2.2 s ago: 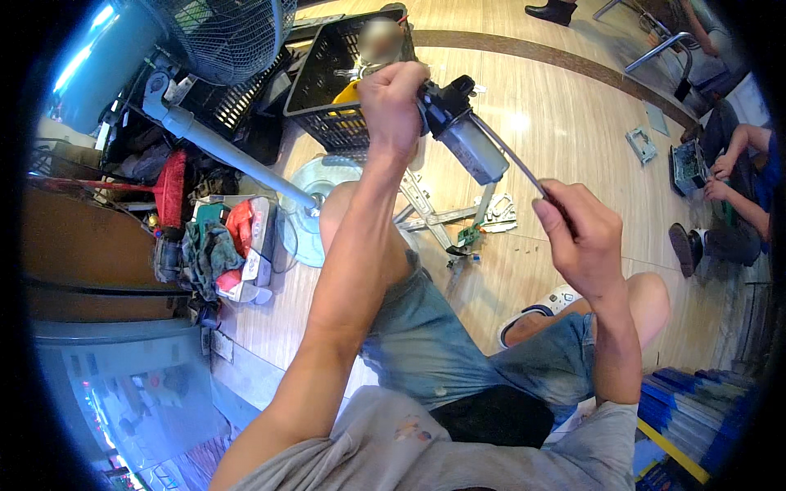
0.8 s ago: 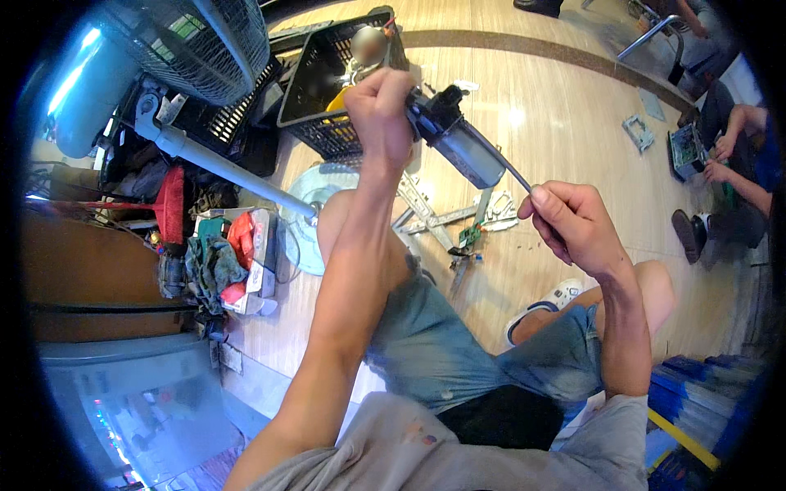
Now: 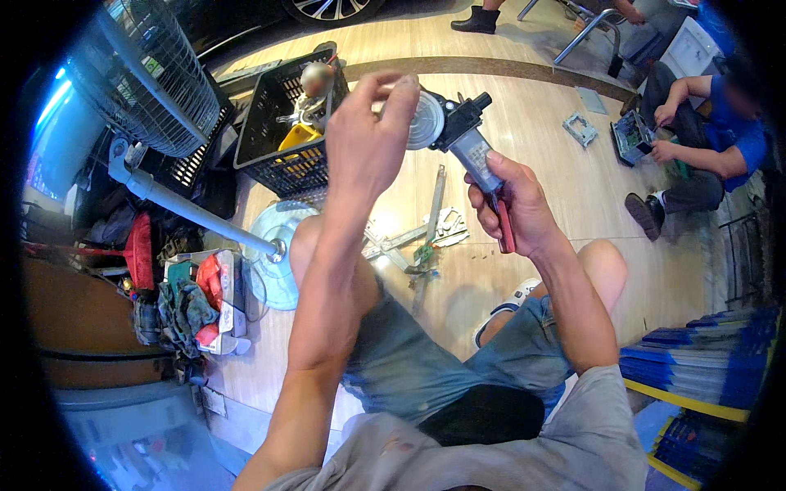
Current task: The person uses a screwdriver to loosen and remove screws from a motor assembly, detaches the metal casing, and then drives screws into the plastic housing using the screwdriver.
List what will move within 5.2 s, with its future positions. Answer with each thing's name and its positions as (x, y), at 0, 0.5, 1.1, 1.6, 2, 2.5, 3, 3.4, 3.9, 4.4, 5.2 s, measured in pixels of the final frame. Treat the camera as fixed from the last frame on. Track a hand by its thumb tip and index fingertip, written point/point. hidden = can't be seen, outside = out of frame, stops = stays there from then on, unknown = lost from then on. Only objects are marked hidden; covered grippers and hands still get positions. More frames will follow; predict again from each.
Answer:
black and silver motor assembly: (459, 135) (478, 124) (508, 96) (452, 107) (399, 121) (356, 145) (352, 140) (392, 137) (427, 132) (461, 160) (475, 170)
red-handled screwdriver: (500, 211) (514, 190) (522, 157) (488, 163) (523, 166) (501, 231) (491, 258) (478, 251) (490, 230) (561, 122) (536, 145)
small silver screw: (473, 259) (473, 259) (473, 259) (473, 259) (473, 259) (473, 259) (473, 259) hidden hidden hidden (488, 132)
left hand: (408, 88)/(384, 75) (541, 286)/(534, 255) (500, 125)/(495, 145) (478, 125)/(469, 117) (396, 114)/(419, 119) (365, 95)/(362, 107) (363, 97)/(364, 107) (407, 126)/(417, 133) (437, 147)/(457, 146) (468, 196)/(481, 185) (493, 203)/(496, 193)
right hand: (491, 156)/(473, 179) (486, 145)/(473, 167) (510, 148)/(505, 167) (467, 168)/(482, 136) (507, 158)/(503, 167) (498, 255)/(505, 257) (480, 263)/(485, 265) (470, 258)/(477, 261) (488, 228)/(490, 228) (528, 119)/(526, 116) (496, 154)/(498, 142)

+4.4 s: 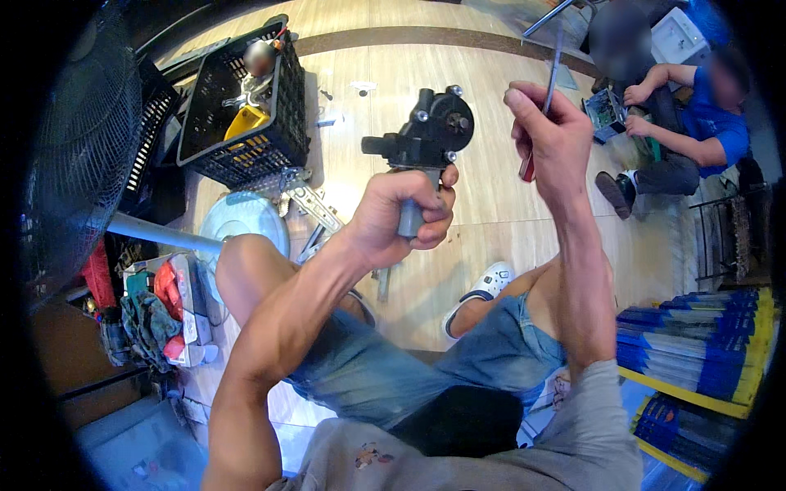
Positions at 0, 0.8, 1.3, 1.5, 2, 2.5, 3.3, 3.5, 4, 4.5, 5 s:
black and silver motor assembly: (422, 152) (440, 161) (445, 154) (445, 153) (445, 154) (437, 157) (445, 173) (447, 165) (481, 156) (479, 142) (480, 136)
red-handled screwdriver: (547, 106) (515, 133) (522, 133) (524, 135) (524, 138) (500, 148) (506, 153) (506, 138) (547, 127) stops
small silver screw: hidden (459, 122) (464, 130) (463, 131) (459, 133) (466, 136) (483, 160) (480, 151) hidden hidden hidden
left hand: (432, 198)/(447, 182) (462, 203)/(465, 187) (462, 204)/(452, 192) (459, 207)/(449, 195) (457, 204)/(445, 191) (442, 206)/(442, 178) (447, 218)/(439, 195) (452, 213)/(447, 187) (467, 210)/(462, 191) (469, 196)/(464, 176) (474, 190)/(467, 180)
right hand: (506, 100)/(503, 96) (466, 143)/(468, 128) (471, 147)/(473, 132) (469, 148)/(470, 133) (469, 147)/(471, 133) (454, 154)/(457, 155) (482, 169)/(481, 167) (487, 168)/(483, 171) (513, 151)/(512, 158) (512, 141)/(508, 138) (503, 130)/(499, 122)

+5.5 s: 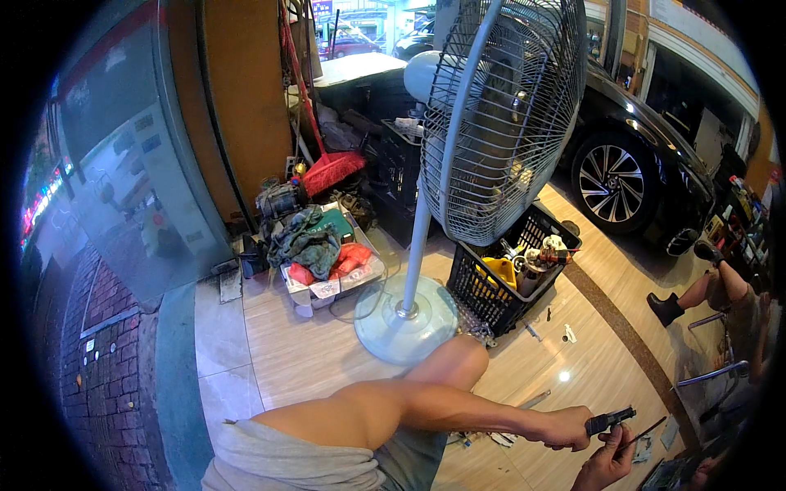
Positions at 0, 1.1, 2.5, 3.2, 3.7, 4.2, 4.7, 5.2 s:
red-handled screwdriver: (636, 439) (631, 435) (635, 436) (642, 427) (633, 418) (622, 436) stops
right hand: (619, 426)/(620, 422) (621, 423)/(619, 423) (630, 421)/(616, 427) (628, 419)/(612, 427) (623, 411)/(605, 422) stops

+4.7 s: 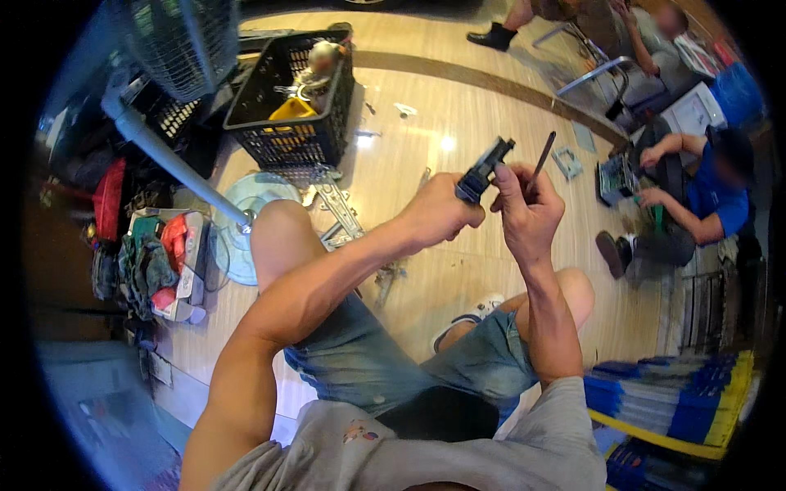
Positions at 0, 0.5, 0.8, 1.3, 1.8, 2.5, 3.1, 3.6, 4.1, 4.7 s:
black and silver motor assembly: (480, 176) (475, 174) (473, 171) (481, 172) (478, 167) (459, 143) (432, 139) (462, 147) (446, 118) (464, 140)
red-handled screwdriver: (537, 173) (532, 169) (531, 164) (537, 173) (528, 162) (490, 217) (457, 260) (470, 265) (538, 105) (542, 175)
small silver screw: (494, 177) (494, 167) (495, 164) (501, 166) (498, 158) (471, 139) (447, 123) (482, 127) (443, 90) (468, 115)
small silver screw: hidden hidden (453, 254) (453, 254) (453, 254) (453, 254) hidden hidden hidden (478, 161)
left hand: (477, 213)/(472, 213) (474, 219)/(474, 207) (473, 216)/(468, 206) (481, 214)/(475, 207) (482, 205)/(475, 205) (477, 174)/(470, 183) (451, 170)/(441, 178) (472, 190)/(468, 190) (444, 154)/(461, 156) (464, 182)/(478, 179)
right hand: (497, 164)/(499, 167) (508, 163)/(499, 175) (498, 164)/(496, 167) (509, 165)/(503, 170) (499, 160)/(496, 163) (474, 193)/(473, 203) (447, 261)/(456, 264) (454, 264)/(455, 266) (518, 93)/(518, 94) (496, 168)/(499, 154)

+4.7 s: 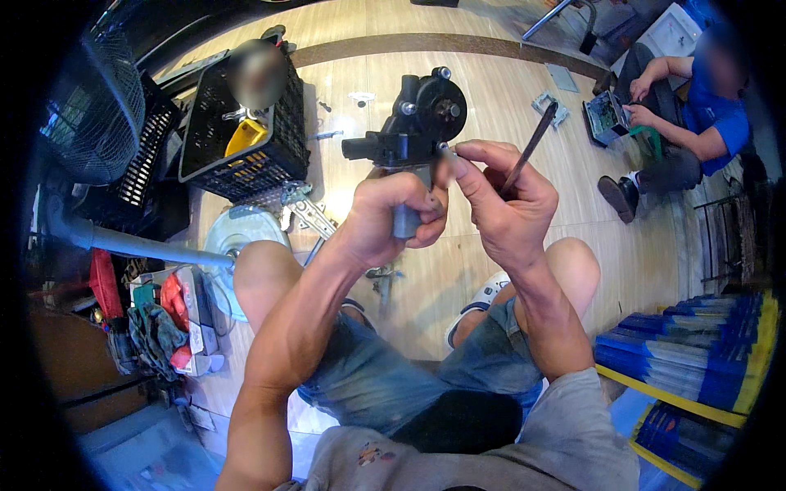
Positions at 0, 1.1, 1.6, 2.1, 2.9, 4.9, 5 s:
black and silver motor assembly: (411, 141) (416, 152) (420, 153) (419, 153) (428, 157) stops
red-handled screwdriver: (521, 163) (514, 179) (510, 179) (502, 178) (495, 157) (497, 173) (496, 173)
small silver screw: (409, 108) (431, 123) (437, 128) (435, 128) (446, 133) stops
small silver screw: (446, 150) (450, 157) (450, 160) (448, 159) (457, 161) stops
left hand: (421, 195)/(441, 183) (433, 208)/(437, 189) (438, 211)/(436, 195) (439, 209)/(435, 198) (445, 214)/(444, 200) (444, 214)/(434, 213) (445, 215)/(432, 212)
right hand: (460, 166)/(460, 148) (459, 171)/(460, 155) (461, 173)/(463, 155) (460, 172)/(465, 158) (462, 160)/(468, 162) (461, 181)/(465, 168) (459, 181)/(465, 168)

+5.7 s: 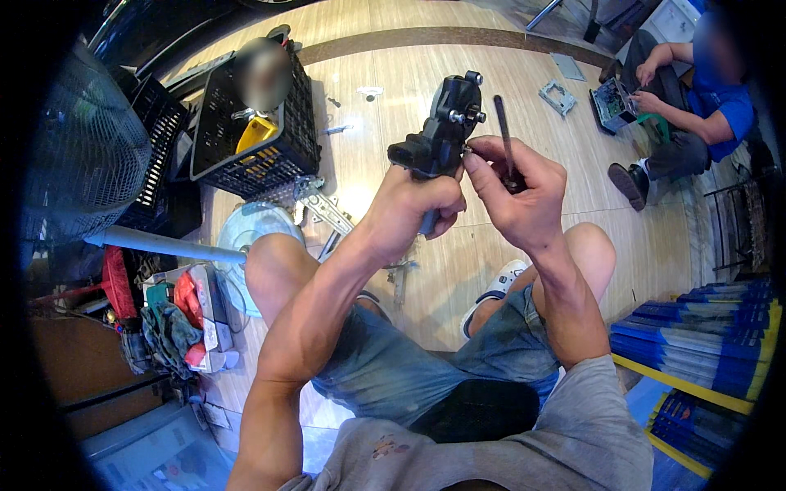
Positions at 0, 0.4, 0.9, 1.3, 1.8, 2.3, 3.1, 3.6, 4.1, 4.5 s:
black and silver motor assembly: (440, 140) (436, 147) (399, 117) (386, 129) (451, 132) (420, 132) (446, 154) stops
red-handled screwdriver: (507, 152) (504, 155) (488, 209) (480, 228) (506, 191) (582, 69) (568, 96) (573, 107) stops
small silver screw: (458, 117) (454, 119) (421, 101) (396, 89) (444, 94) (411, 97) (456, 133) (455, 130) (458, 135) (464, 137)
small silver screw: (468, 149) (463, 153) (438, 142) (415, 133) (489, 142) hidden hidden (475, 160) stops
small silver screw: hidden hidden hidden hidden hidden (530, 46) (495, 85) stops
left hand: (459, 194)/(448, 190) (454, 189)/(445, 185) (440, 156)/(444, 151) (411, 161)/(432, 154) (441, 180)/(486, 163) (421, 187)/(457, 163) (458, 212)/(473, 181) (458, 211)/(474, 179) stops
right hand: (471, 161)/(476, 146) (473, 149)/(479, 154) (480, 222)/(486, 224) (466, 233)/(481, 233) (476, 196)/(480, 198) (535, 48)/(530, 46) (506, 98)/(507, 82) (506, 101)/(508, 87) stops

